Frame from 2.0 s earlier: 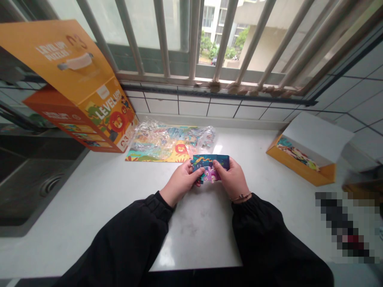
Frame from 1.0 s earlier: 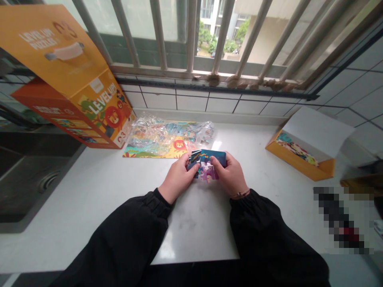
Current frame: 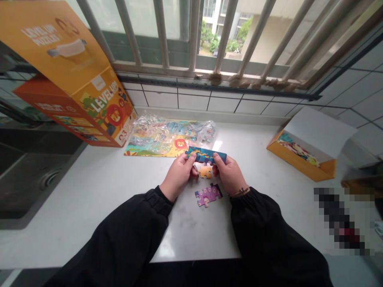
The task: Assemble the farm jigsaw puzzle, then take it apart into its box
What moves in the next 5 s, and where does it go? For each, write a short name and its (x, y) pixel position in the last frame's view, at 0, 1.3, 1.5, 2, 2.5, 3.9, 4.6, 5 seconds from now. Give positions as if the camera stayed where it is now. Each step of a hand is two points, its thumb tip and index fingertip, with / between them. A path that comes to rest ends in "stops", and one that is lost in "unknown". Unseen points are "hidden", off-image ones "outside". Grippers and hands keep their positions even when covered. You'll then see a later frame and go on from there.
stack of blue jigsaw pieces: (206, 155) (199, 156) (202, 159) (195, 157) (199, 163) (192, 158) (198, 160) (196, 160)
purple jigsaw section: (208, 195) (208, 195) (208, 195) (208, 195) (208, 195) (208, 195) (214, 169) (200, 162)
left hand: (198, 152)/(197, 162) (200, 155)/(199, 166) (206, 160)/(202, 168) (198, 154)/(196, 163) (199, 154)/(202, 165) (194, 152)/(192, 160) (199, 155)/(200, 162) (203, 159)/(199, 162)
right hand: (214, 153)/(215, 166) (221, 152)/(217, 159) (206, 160)/(210, 161) (200, 173)/(201, 171) (205, 166)/(200, 161) (210, 204)/(204, 181) (207, 168)/(212, 166) (208, 162)/(214, 164)

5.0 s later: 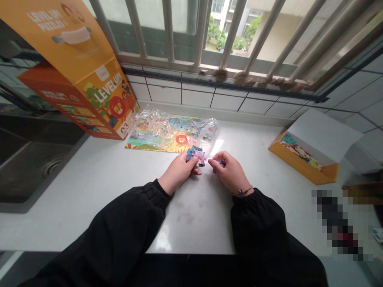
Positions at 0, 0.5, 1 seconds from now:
stack of blue jigsaw pieces: (196, 156) (208, 163) (206, 175)
left hand: (203, 155)/(199, 159) (215, 164)/(212, 169) (198, 148)/(193, 140)
right hand: (208, 159)/(214, 161) (209, 155)/(209, 157) (202, 161)/(197, 159)

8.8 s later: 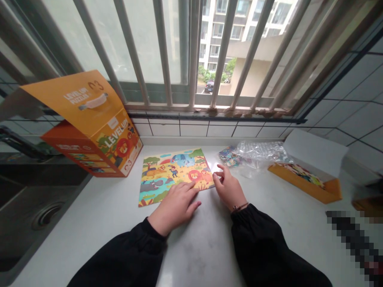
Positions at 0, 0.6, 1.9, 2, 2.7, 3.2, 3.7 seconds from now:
colorful animal jigsaw puzzle: (175, 175) (178, 175) (194, 176) (195, 176) (195, 178) (192, 178) (190, 178)
left hand: (198, 203)/(200, 193) (166, 181)/(152, 172) (169, 174)/(167, 172) (170, 175)/(168, 172) (178, 179)/(177, 169) (199, 197)/(195, 178) (210, 209)/(199, 173)
right hand: (215, 175)/(217, 167) (216, 175)/(217, 167) (233, 162)/(220, 161) (236, 162)/(220, 159) (235, 161)/(219, 160) (234, 162)/(215, 160) (231, 165)/(211, 160)

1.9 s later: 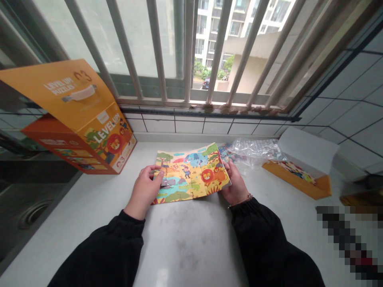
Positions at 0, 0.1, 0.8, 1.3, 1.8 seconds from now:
left hand: (162, 171)/(161, 169) (164, 172)/(162, 170) (172, 176)/(172, 167) (193, 194)/(189, 175) (203, 206)/(194, 170)
right hand: (227, 159)/(214, 158) (230, 159)/(215, 156) (229, 159)/(214, 157) (229, 159)/(210, 157) (225, 162)/(206, 157)

